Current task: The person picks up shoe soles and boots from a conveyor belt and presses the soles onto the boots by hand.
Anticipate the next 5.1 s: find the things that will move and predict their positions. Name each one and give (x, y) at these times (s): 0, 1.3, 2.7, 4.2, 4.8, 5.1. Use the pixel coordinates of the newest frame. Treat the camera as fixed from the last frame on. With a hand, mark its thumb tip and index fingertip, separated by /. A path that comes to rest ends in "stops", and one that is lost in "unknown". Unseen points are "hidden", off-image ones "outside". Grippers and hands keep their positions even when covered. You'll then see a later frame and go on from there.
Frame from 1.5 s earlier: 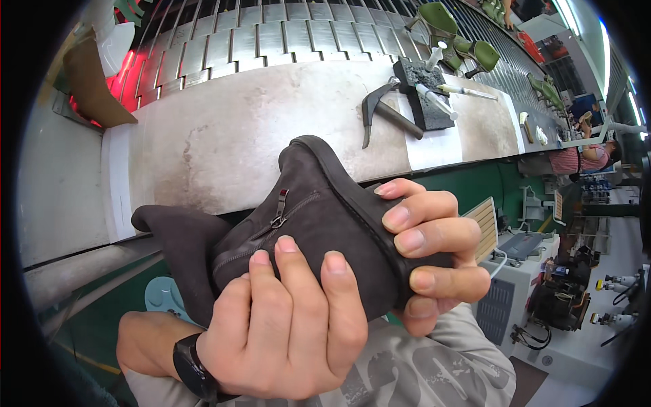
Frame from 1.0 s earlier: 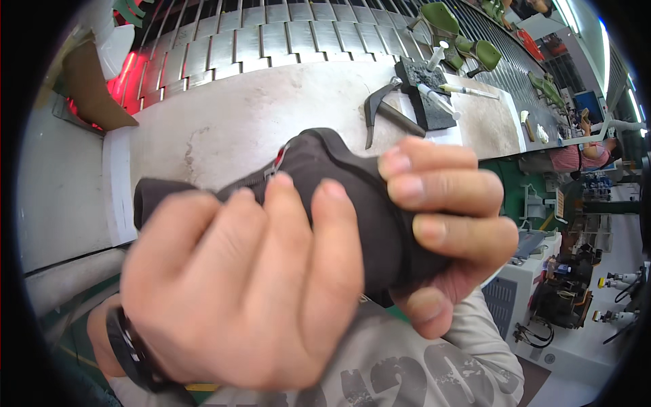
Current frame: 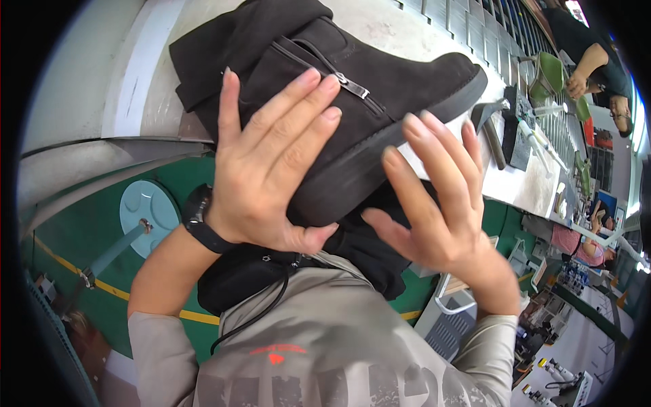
dark suede zip boot with sole: (331, 102) (322, 98) (344, 94) (388, 134) (365, 159) (360, 155)
left hand: (340, 223)/(332, 101) (346, 214)/(340, 134) (374, 235)/(348, 139) (377, 176)/(397, 58) (412, 130)/(421, 47) (398, 128)/(406, 46)
right hand: (388, 200)/(388, 151) (414, 155)/(412, 106) (404, 135)/(484, 64) (437, 118)/(427, 136) (395, 193)/(406, 218) (376, 190)/(419, 213)

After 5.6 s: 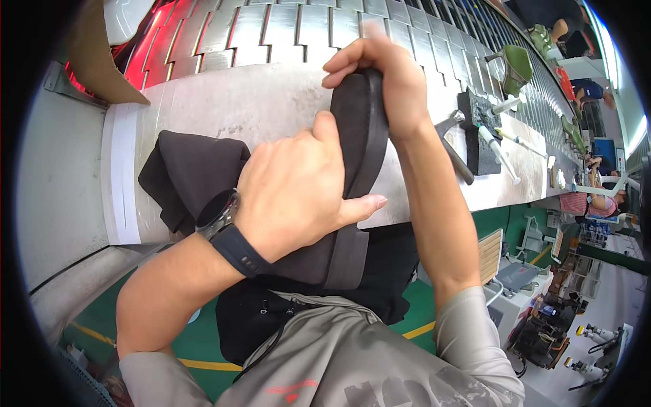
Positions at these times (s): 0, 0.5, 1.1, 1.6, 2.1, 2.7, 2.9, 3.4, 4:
dark suede zip boot with sole: (341, 173) (279, 90) (292, 199) (295, 208) (303, 207) (299, 210) (296, 206) (300, 176) (321, 161)
left hand: (368, 199)/(317, 125) (348, 167)/(273, 28) (350, 222)/(356, 198) (355, 219)/(365, 197) (369, 230)/(376, 222) (367, 226)/(377, 210) (364, 226)/(371, 209) (335, 261)/(329, 233) (166, 195)/(198, 103)
right hand: (368, 24)/(327, 65) (443, 109)/(396, 98) (417, 258)/(394, 203) (421, 223)/(398, 177) (393, 129)/(380, 106) (423, 225)/(401, 174) (365, 230)/(400, 171) (360, 88)/(365, 92) (487, 309)/(539, 149)

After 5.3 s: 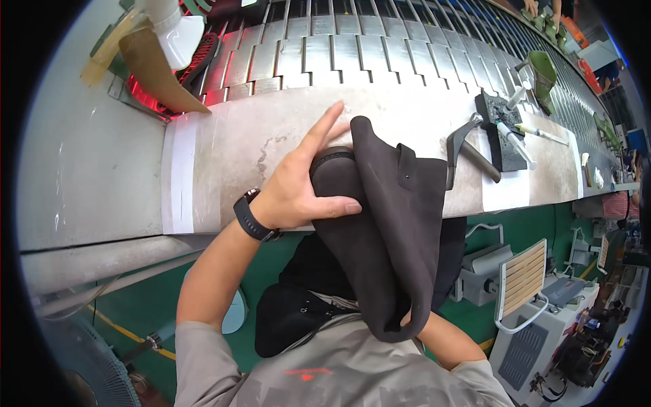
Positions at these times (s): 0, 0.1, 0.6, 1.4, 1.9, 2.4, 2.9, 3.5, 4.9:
dark suede zip boot with sole: (381, 224) (379, 231) (384, 239) (448, 134) (420, 30) (415, 34) stops
black rubber sole: (199, 59) (199, 59) (199, 59) (199, 59) (209, 59) (268, 23) (302, 139) (334, 127) (334, 127)
dark suede zip boot upper: hidden hidden hidden hidden hidden hidden hidden (232, 11) (364, 244)
left hand: (356, 203)/(334, 103) (353, 209)/(350, 121) (348, 208)/(356, 149) (287, 97)/(312, 100) (251, 45)/(235, 41) (258, 37)/(256, 32) (307, 121)/(294, 99) (277, 19)/(251, 12) (356, 387)/(349, 264)
right hand: (361, 291)/(374, 244) (363, 293)/(376, 245) (367, 291)/(378, 244) (498, 137)/(495, 87) (410, 36)/(426, 38) outside outside (553, 328)/(559, 305) (401, 238)/(401, 205)

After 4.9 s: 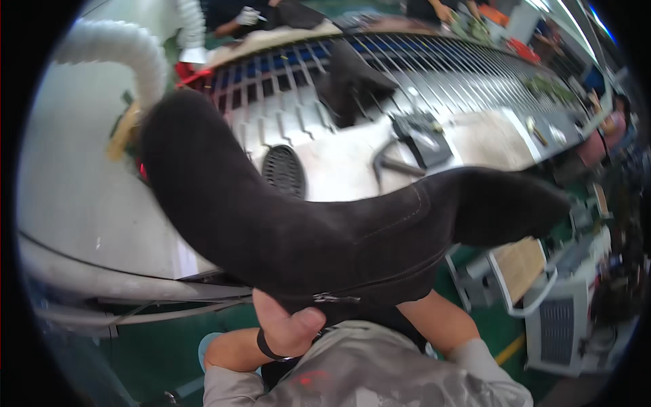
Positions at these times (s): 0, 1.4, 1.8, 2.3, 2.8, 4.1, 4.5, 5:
black rubber sole: (284, 173) (309, 252) (318, 266) (319, 265) (303, 259) (309, 242) stops
dark suede zip boot upper: (315, 239) (397, 266) (399, 268) (401, 268) (419, 285) (377, 300) stops
left hand: (305, 307)/(290, 233) (284, 200)/(300, 195) (274, 217)/(325, 220) (269, 215)/(318, 225) (266, 256)/(311, 214) (336, 299)/(343, 215) (336, 300)/(343, 216) (339, 289)/(343, 215)
right hand: (356, 241)/(353, 219) (387, 262)/(374, 261) (381, 273)/(371, 273) (378, 269)/(375, 260) (391, 283)/(370, 305) (368, 289)/(346, 304) (366, 290)/(347, 303) (365, 295)/(349, 305)

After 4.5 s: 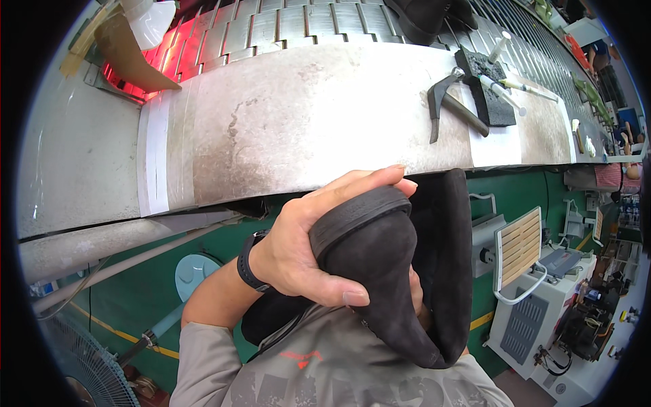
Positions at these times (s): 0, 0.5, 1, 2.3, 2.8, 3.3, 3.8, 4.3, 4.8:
black rubber sole: (349, 214) (352, 210) (352, 207) (357, 182) (367, 192) (382, 188) (372, 191) (374, 176) (383, 189)
dark suede zip boot upper: (399, 285) (401, 284) (401, 283) (390, 267) (386, 276) (426, 256) (417, 257) (416, 256) (425, 241)
left hand: (363, 302)/(394, 164) (371, 286)/(392, 162) (376, 274)/(390, 160) (328, 163)/(348, 155) (352, 170)/(313, 212) (391, 244)/(374, 144) (374, 218)/(368, 140) (382, 217)/(371, 137) (386, 222)/(376, 144)
right hand: (378, 255)/(349, 264) (375, 261)/(351, 267) (371, 264)/(353, 268) (388, 253)/(354, 265) (402, 254)/(351, 268) (387, 264)/(359, 275) (388, 259)/(356, 290) (375, 262)/(355, 279) (422, 241)/(371, 276)

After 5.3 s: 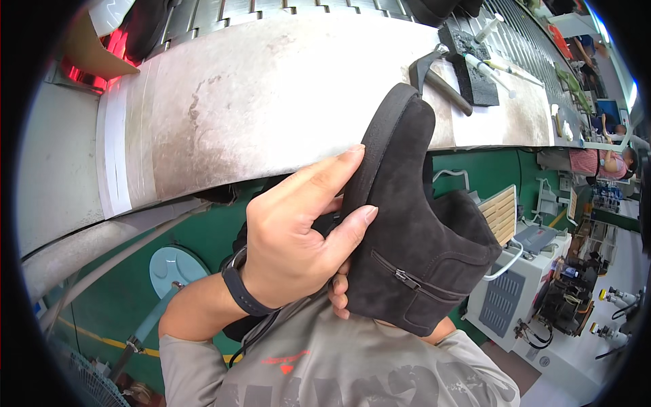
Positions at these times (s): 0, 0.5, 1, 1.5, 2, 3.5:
black rubber sole: (366, 168) (384, 119) outside outside outside outside
dark suede zip boot upper: (412, 234) (427, 221) (376, 104) (322, 48) (330, 35) (304, 67)
left hand: (359, 208)/(357, 142) (383, 201)/(320, 73) (405, 72)/outside (355, 58)/outside (348, 51)/outside (328, 33)/outside
right hand: (384, 237)/(345, 264) (418, 230)/(368, 212) (315, 119)/(323, 98) outside unknown

